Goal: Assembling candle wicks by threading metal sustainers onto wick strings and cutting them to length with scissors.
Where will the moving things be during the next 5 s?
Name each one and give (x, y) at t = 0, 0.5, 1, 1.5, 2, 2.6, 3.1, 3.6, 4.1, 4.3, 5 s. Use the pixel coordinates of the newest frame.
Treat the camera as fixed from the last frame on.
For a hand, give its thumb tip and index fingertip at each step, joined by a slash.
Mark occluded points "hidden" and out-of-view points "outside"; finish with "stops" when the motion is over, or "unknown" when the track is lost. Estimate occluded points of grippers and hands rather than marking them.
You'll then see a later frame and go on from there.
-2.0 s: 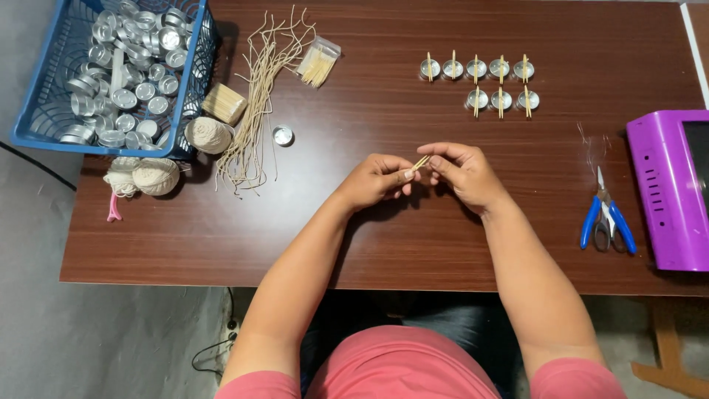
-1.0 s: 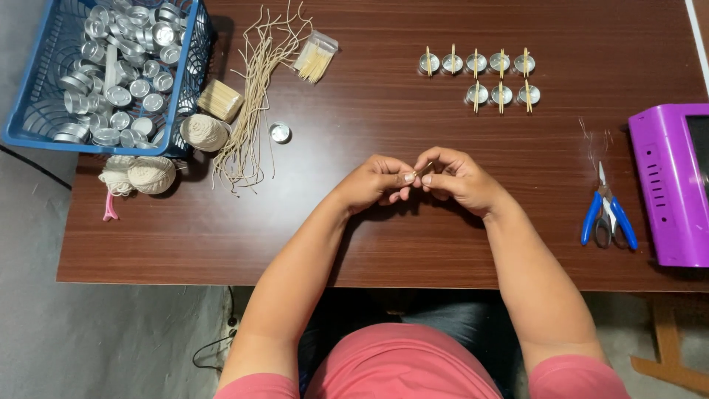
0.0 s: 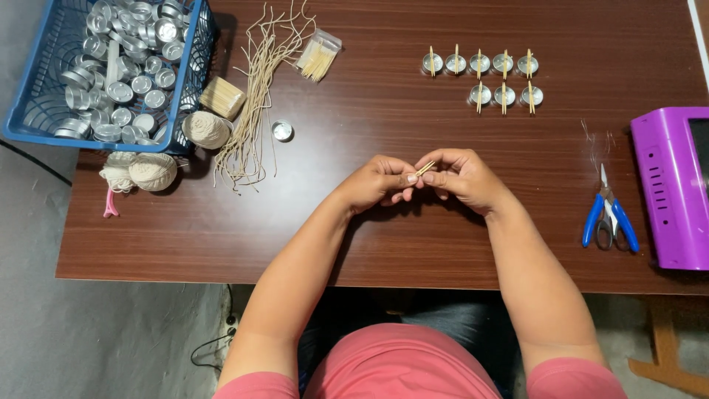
wooden stick wick holder with short wick: (424, 170) (425, 175) (426, 176) (425, 172) (423, 164) (422, 161) (421, 158) (421, 155) (414, 152) (415, 153) (432, 183)
left hand: (417, 178)/(421, 183) (418, 183)/(421, 189) (418, 185)/(421, 193) (420, 180)/(423, 186) (417, 174)/(422, 177) (416, 171)/(418, 168) (414, 166)/(417, 160) (415, 164)/(420, 152) (411, 157)/(417, 148) (410, 160)/(417, 152) (421, 181)/(430, 179)
right hand: (420, 179)/(414, 166) (421, 182)/(419, 173) (423, 185)/(420, 178) (425, 174)/(421, 170) (426, 164)/(425, 157) (421, 159)/(418, 153) (419, 161)/(417, 153) (416, 162)/(416, 144) (420, 159)/(419, 156) (423, 155)/(420, 156) (433, 177)/(434, 180)

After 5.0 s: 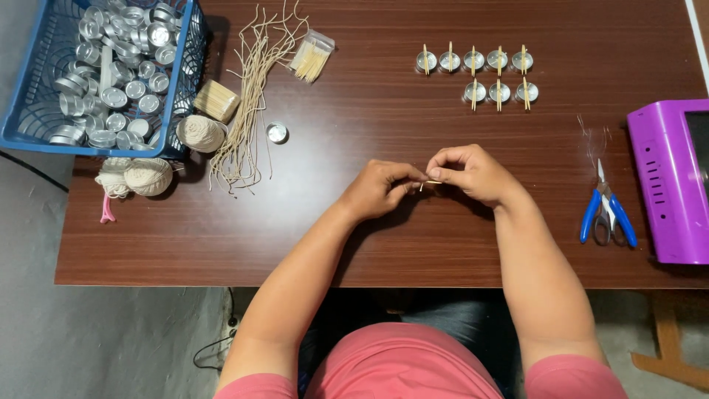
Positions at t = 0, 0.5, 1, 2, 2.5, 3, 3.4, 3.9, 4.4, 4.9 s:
wooden stick wick holder with short wick: (429, 182) (417, 154) (412, 160) (421, 170) (419, 164) (418, 158) (422, 165) (417, 167) (413, 153) (417, 157)
left hand: (418, 180)/(427, 178) (409, 159)/(417, 154) (405, 161)/(412, 154) (408, 173)/(416, 176) (412, 166)/(418, 166) (410, 161)/(415, 159) (415, 167)/(419, 166) (412, 169)/(416, 169) (406, 158)/(412, 155) (410, 160)/(415, 157)
right hand: (430, 176)/(430, 179) (413, 163)/(413, 165) (420, 156)/(418, 156) (425, 166)/(425, 167) (429, 158)/(422, 147) (423, 166)/(417, 152) (430, 155)/(420, 157) (422, 166)/(418, 161) (415, 164)/(416, 160) (410, 163)/(411, 157)

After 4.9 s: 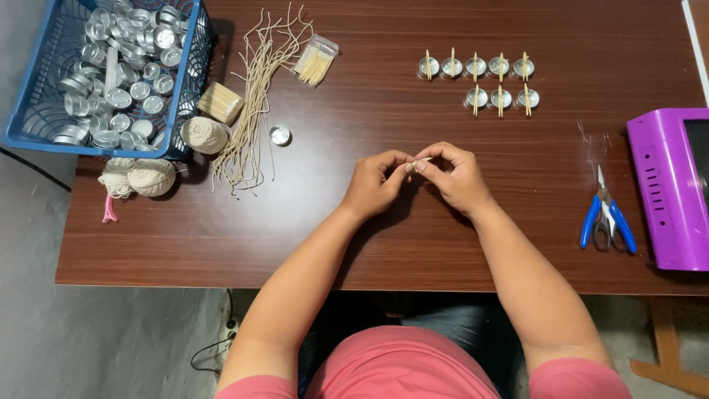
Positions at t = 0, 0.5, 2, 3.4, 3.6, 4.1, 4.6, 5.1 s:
right hand: (412, 167)/(413, 162) (413, 167)/(415, 157) (426, 153)/(425, 155) (418, 160)/(417, 165) stops

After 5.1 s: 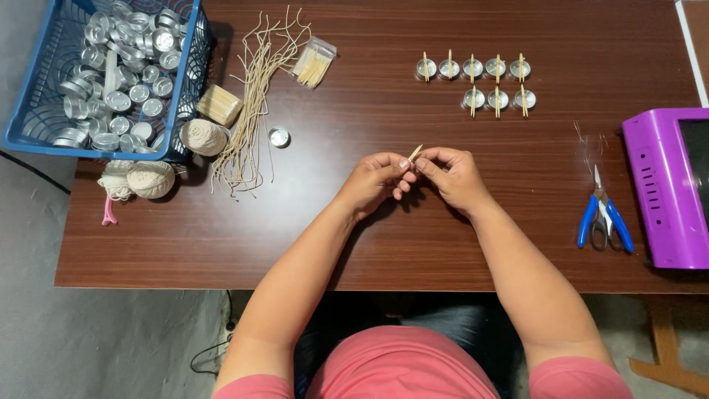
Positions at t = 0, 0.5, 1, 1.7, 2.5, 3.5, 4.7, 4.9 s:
wooden stick wick holder with short wick: (413, 155) (416, 158) (418, 157) (411, 150) (402, 142) (410, 139) (412, 146) (410, 146)
small aluminium tealight cup: (279, 137) (279, 137) (279, 137) (279, 137) (279, 137) (280, 132) (411, 144) (410, 144)
left hand: (407, 162)/(409, 165) (410, 164)/(412, 167) (412, 165)/(414, 165) (408, 156)/(411, 157) (403, 148)/(407, 146) (294, 144)/(273, 130) (407, 158)/(394, 110) (406, 159)/(392, 110)
right hand: (414, 158)/(412, 157) (415, 162)/(412, 162) (417, 162)/(415, 162) (417, 158)/(417, 160) (406, 166)/(405, 160) (406, 158)/(405, 163) (415, 167)/(414, 172) (411, 167)/(410, 171)

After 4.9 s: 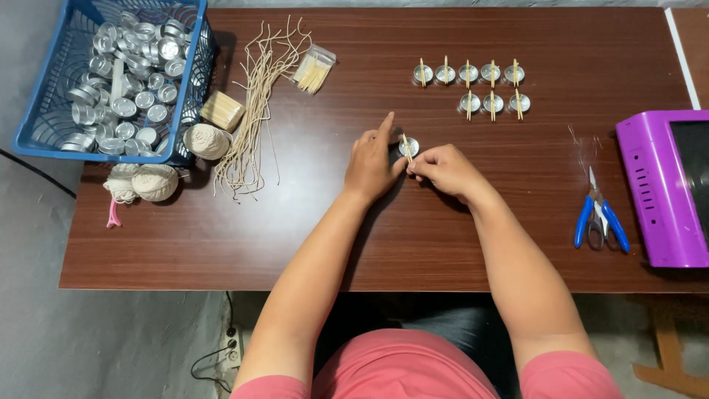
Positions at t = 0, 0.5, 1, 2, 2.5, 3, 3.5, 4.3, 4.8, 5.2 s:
wooden stick wick holder with short wick: (408, 150) (408, 149) (410, 149) (434, 124) (443, 111) (450, 108) stops
small aluminium tealight cup: (408, 147) (408, 148) (410, 148) (434, 124) (443, 110) (451, 108) stops
left hand: (404, 162)/(390, 114) (404, 162)/(387, 114) (405, 164)/(390, 117) (425, 137)/(414, 99) (431, 122)/(420, 93) (430, 115)/(420, 88) (381, 153)/(382, 138) (305, 98)/(302, 92) (271, 166)/(264, 168) (252, 155)/(243, 156)
right hand: (410, 170)/(408, 174) (410, 164)/(412, 177) (411, 164)/(413, 176) (459, 143)/(455, 139) (456, 143)/(454, 139) (455, 143)/(453, 140) (451, 136)/(448, 146) stops

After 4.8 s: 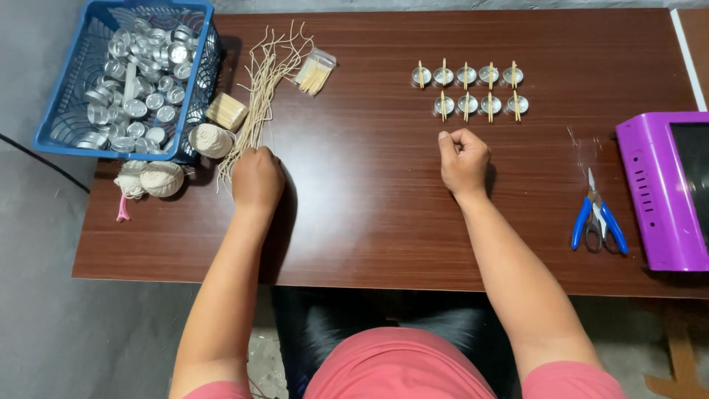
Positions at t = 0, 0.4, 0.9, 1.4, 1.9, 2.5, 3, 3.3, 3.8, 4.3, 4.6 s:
long wick string: hidden hidden (199, 39) (171, 23) (413, 173) (406, 225) (406, 165) (313, 175) (312, 188) stops
blue-handled pliers: (596, 213) (596, 213) (596, 213) (596, 213) (596, 213) (596, 213) (596, 213) (596, 213) (608, 217) (587, 196) (587, 196)
black-handled scissors: (596, 211) (596, 211) (596, 211) (596, 211) (596, 211) (596, 211) (596, 211) (596, 211) (616, 224) (612, 220) (638, 237)
left hand: (272, 163)/(265, 165) (254, 153)/(245, 154) (146, 21)/(146, 19) (180, 42)/(167, 30) (393, 260)/(390, 249) (360, 288)/(361, 279) (400, 169)/(401, 178) (347, 157)/(343, 165) (343, 170)/(344, 171) stops
right hand: (445, 134)/(443, 144) (447, 135)/(445, 145) (446, 135)/(449, 154) (441, 135)/(444, 153) (408, 170)/(397, 192) (493, 110)/(491, 136) (474, 137)/(458, 138) (603, 223)/(604, 213) (615, 250)/(624, 240) (626, 235)/(631, 241) (654, 263)/(651, 253)

